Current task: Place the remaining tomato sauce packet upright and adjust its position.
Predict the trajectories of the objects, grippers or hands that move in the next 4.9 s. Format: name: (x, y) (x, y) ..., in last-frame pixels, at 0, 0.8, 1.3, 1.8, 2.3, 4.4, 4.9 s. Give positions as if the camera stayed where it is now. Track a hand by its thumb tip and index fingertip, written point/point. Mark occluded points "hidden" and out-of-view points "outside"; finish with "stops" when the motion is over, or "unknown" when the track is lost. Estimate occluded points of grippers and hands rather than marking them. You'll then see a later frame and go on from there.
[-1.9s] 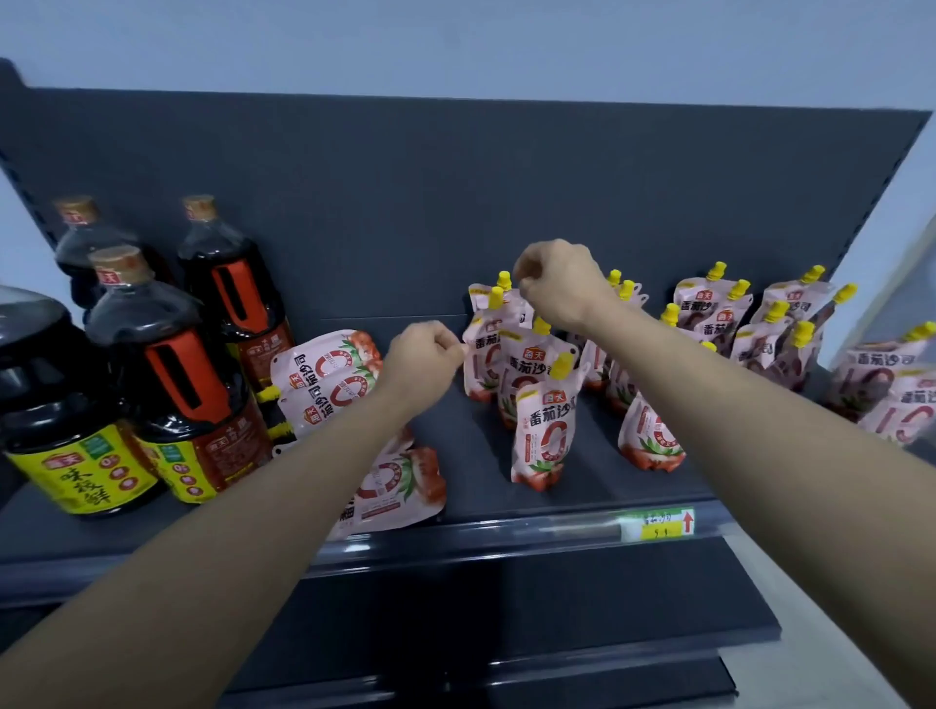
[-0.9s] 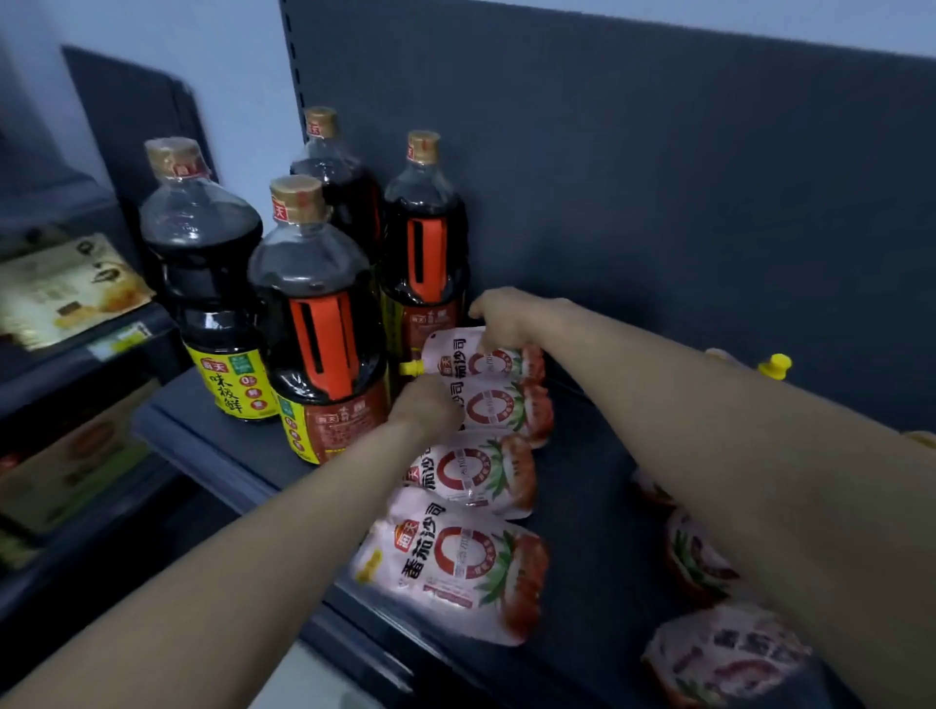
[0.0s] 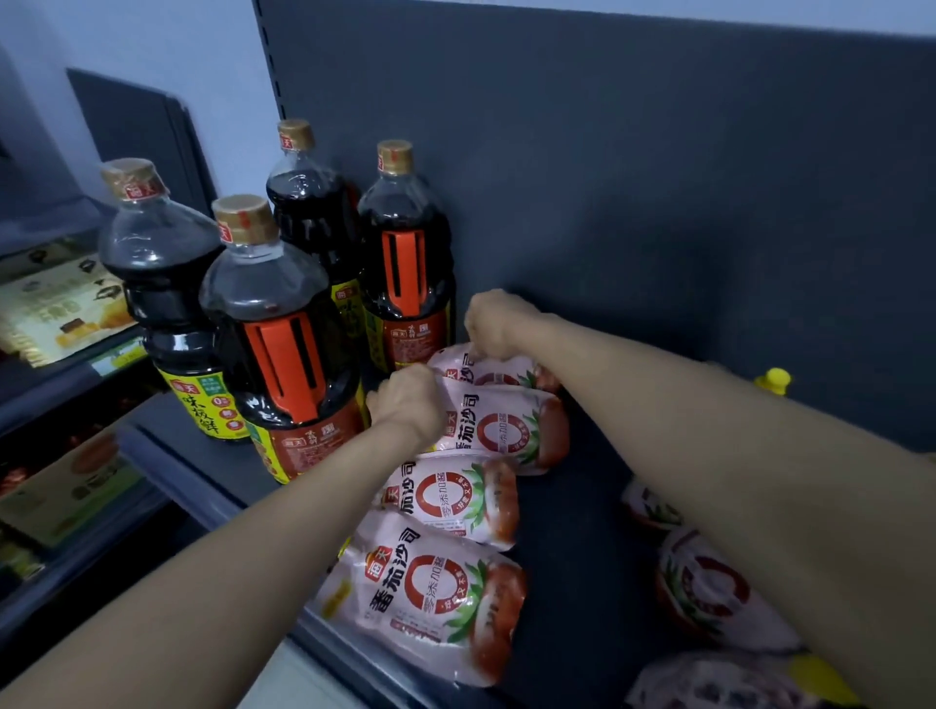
pink tomato sauce pouch: (494, 371) (577, 379) (581, 380) stops
pink tomato sauce pouch: (497, 428) (514, 408) (508, 397) (507, 402) (515, 380) stops
pink tomato sauce pouch: (450, 497) (450, 497) (450, 497) (450, 497) (450, 497) (508, 446) (545, 464)
pink tomato sauce pouch: (427, 594) (427, 594) (427, 594) (427, 594) (427, 594) (422, 566) (452, 590)
left hand: (425, 404)/(429, 397) (529, 353)/(537, 347) (505, 345)/(506, 346) (506, 346)/(508, 344) (471, 348)/(481, 320) (407, 486)/(390, 505) (452, 511)/(438, 545)
right hand: (472, 357)/(482, 352) (585, 361)/(602, 369) (620, 343)/(615, 352) (630, 340)/(630, 343) (519, 360)/(521, 347) (545, 424)/(553, 451) (596, 491)/(600, 495)

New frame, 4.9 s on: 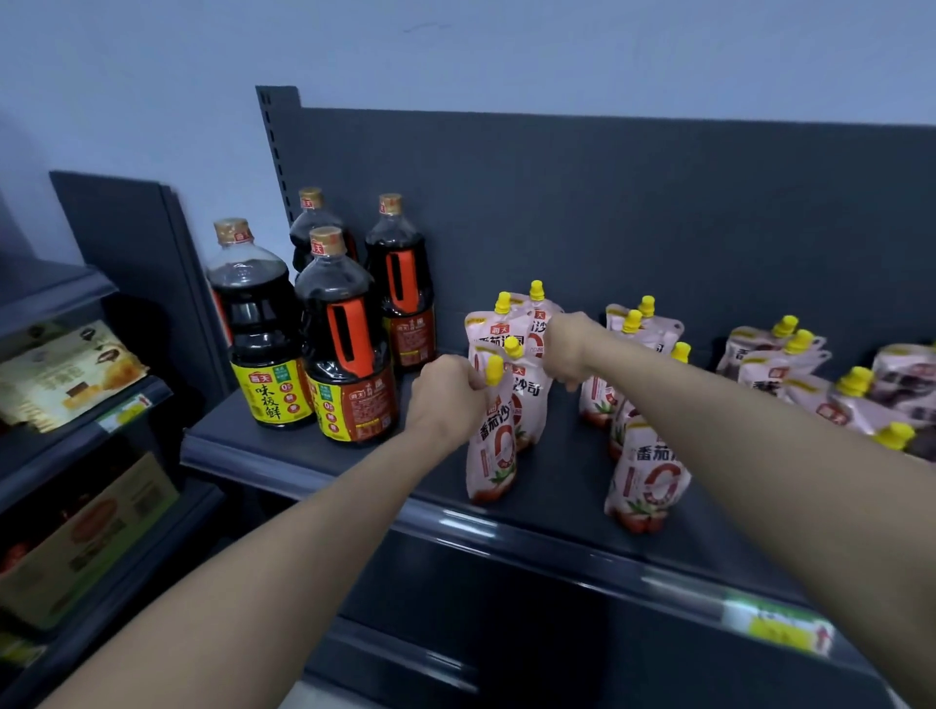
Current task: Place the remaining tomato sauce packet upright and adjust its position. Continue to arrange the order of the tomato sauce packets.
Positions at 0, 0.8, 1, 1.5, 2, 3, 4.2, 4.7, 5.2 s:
pink tomato sauce pouch: (525, 395) (491, 384) (491, 384) (491, 384) hidden hidden hidden hidden hidden
left hand: (484, 387)/(481, 405) (571, 305)/(574, 307) (660, 321)/(666, 318) outside outside outside outside outside outside
right hand: (562, 374)/(565, 375) (618, 323)/(614, 323) (697, 333)/(697, 331) outside outside outside outside outside outside

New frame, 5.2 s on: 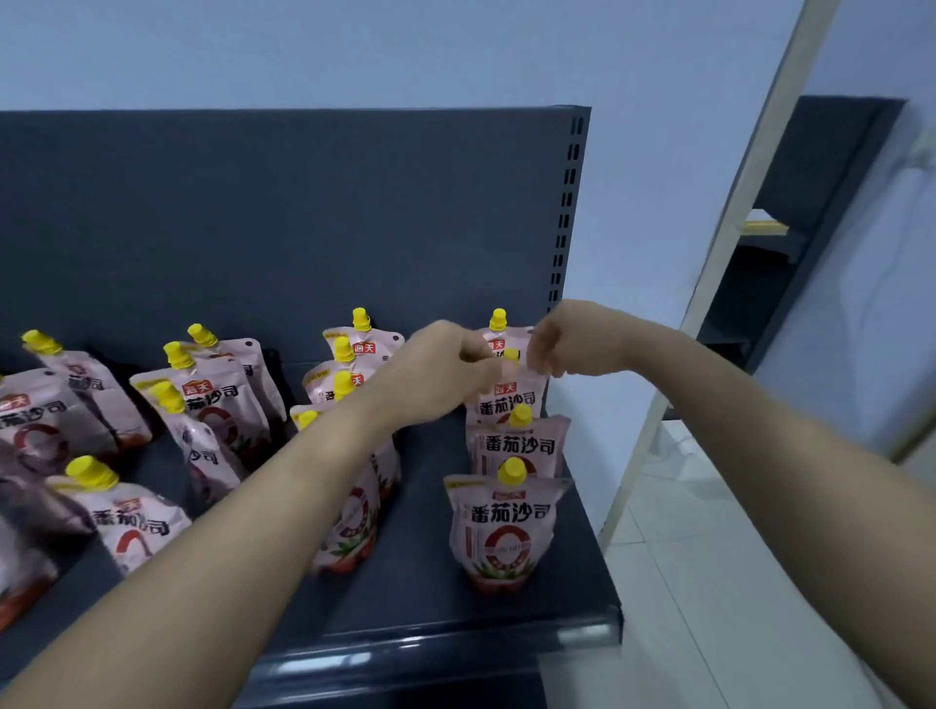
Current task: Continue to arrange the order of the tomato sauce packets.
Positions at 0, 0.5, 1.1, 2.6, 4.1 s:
pink tomato sauce pouch: (505, 529) (506, 526) (526, 549) (530, 554) (523, 545)
left hand: (510, 360)/(495, 384) (501, 502)/(508, 484) (517, 503)/(512, 512) (523, 453)/(526, 483) (469, 424)/(473, 412)
right hand: (552, 351)/(534, 368) (537, 424)/(534, 433) (526, 418)/(554, 438) (570, 423)/(539, 425) (550, 344)/(530, 338)

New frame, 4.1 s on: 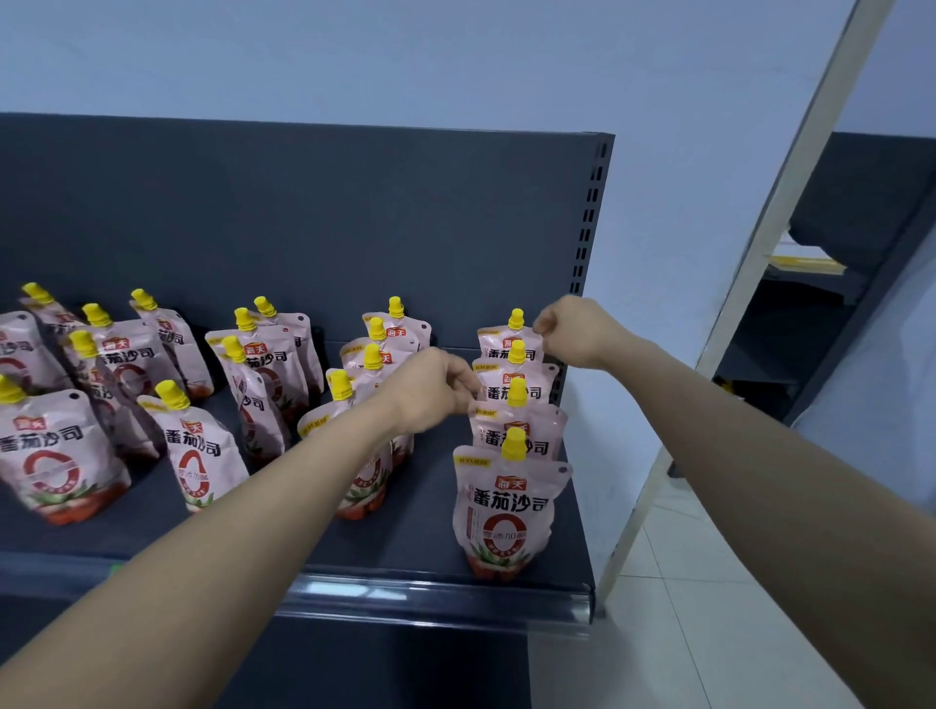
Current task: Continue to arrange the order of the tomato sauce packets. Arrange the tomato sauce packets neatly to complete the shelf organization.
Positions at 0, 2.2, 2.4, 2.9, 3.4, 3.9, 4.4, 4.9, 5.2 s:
pink tomato sauce pouch: (379, 355) (379, 355) (379, 355) (379, 355) (379, 368) (404, 382) (398, 380) stops
pink tomato sauce pouch: (376, 387) (390, 415) (392, 413) (385, 434) stops
pink tomato sauce pouch: (354, 450) (346, 501) stops
pink tomato sauce pouch: (512, 342) (478, 345) stops
pink tomato sauce pouch: (515, 379) (485, 384) stops
left hand: (472, 399)/(479, 390) (335, 452)/(335, 462) (334, 405)/(339, 442) (338, 330)/(343, 324) (353, 348)/(357, 348) (381, 360)/(390, 360) (371, 357)/(382, 358) (368, 351)/(377, 354) (366, 354)/(377, 353)
right hand: (555, 340)/(540, 335) (393, 406)/(401, 397) (395, 402)/(397, 397) (438, 325)/(440, 320) (416, 321)/(429, 318) (422, 326)/(416, 320) (422, 324)/(420, 320) (426, 327)/(425, 322) (431, 316)/(432, 320)

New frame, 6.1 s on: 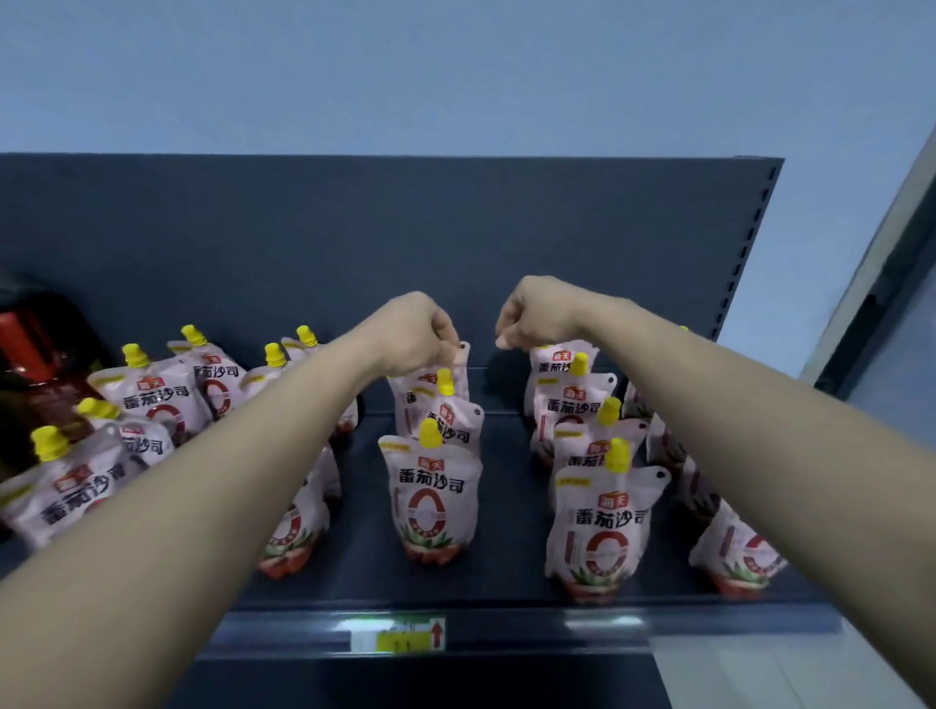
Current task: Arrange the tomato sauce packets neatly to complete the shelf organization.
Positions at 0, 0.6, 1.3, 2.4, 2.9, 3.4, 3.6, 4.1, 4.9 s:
pink tomato sauce pouch: (439, 357) (439, 357) (439, 357) (439, 357) (439, 354) (466, 357) stops
pink tomato sauce pouch: (427, 383) (427, 383) (427, 383) (431, 393) (439, 397) (465, 398) stops
pink tomato sauce pouch: (446, 420) (453, 413) (459, 428) (456, 442) stops
pink tomato sauce pouch: (431, 497) (438, 506) (442, 529) stops
left hand: (470, 355)/(458, 355) (421, 461)/(430, 461) (425, 483)/(436, 483) (400, 365)/(392, 356) (413, 377)/(410, 387) (443, 380)/(443, 390) (437, 380)/(432, 390) (435, 381)/(428, 390) (435, 377)/(440, 373)
right hand: (502, 342)/(499, 339) (468, 414)/(470, 410) (467, 427)/(483, 420) (471, 338)/(473, 331) (451, 348)/(464, 352) (485, 349)/(491, 350) (481, 351)/(488, 356) (491, 346)/(487, 343) (482, 335)/(487, 336)

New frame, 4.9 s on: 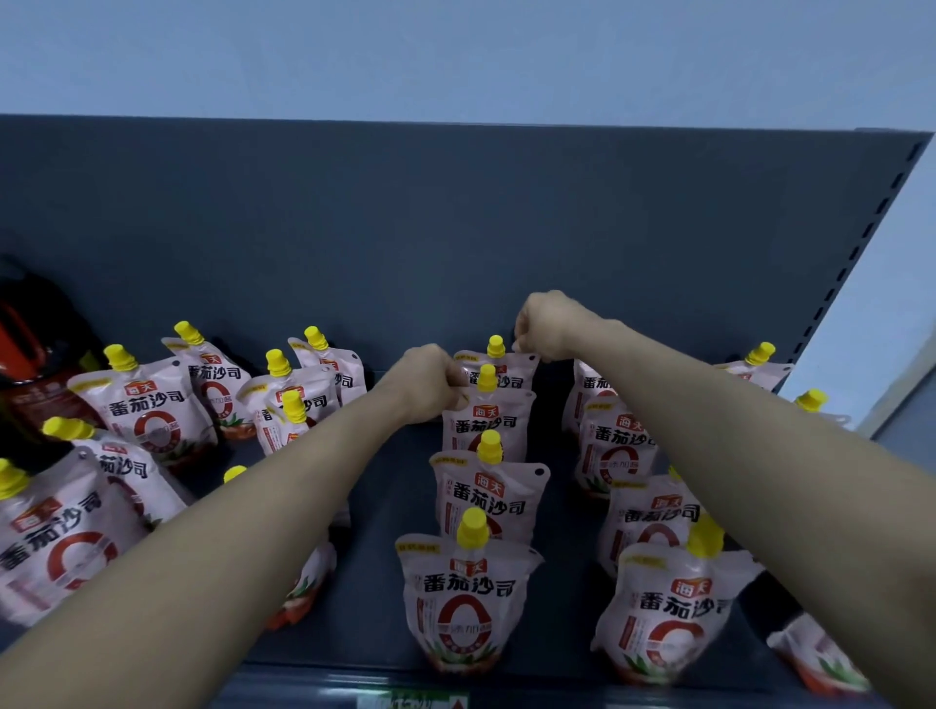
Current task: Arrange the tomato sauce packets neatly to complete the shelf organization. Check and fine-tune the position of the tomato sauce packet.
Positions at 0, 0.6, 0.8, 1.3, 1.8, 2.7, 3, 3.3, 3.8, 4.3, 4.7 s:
pink tomato sauce pouch: (292, 430) (292, 430) (292, 430) (292, 430) (292, 430) (292, 430) (292, 430) (307, 434) (315, 445) (322, 455) (327, 459)
pink tomato sauce pouch: (300, 567) (300, 567) (300, 567) (300, 567) (300, 567) (300, 567) (300, 567) (261, 551) (274, 575) (275, 587) (273, 587)
left hand: (462, 397)/(467, 390) (458, 409)/(439, 450) (481, 492)/(468, 499) (435, 558)/(421, 556) (454, 565)/(451, 562) (341, 434)/(367, 427) (222, 449)/(203, 436) (236, 519)/(244, 500) (240, 532)/(259, 524) (236, 543)/(263, 527) (232, 549)/(256, 533)
right hand: (518, 346)/(524, 345) (534, 416)/(507, 420) (497, 477)/(495, 453) (488, 471)/(513, 476) (486, 474)/(517, 475) (480, 386)/(469, 384) (339, 398)/(340, 390) (288, 425)/(321, 416) (312, 433)/(325, 436) (311, 447)/(335, 443) (314, 451)/(340, 449)

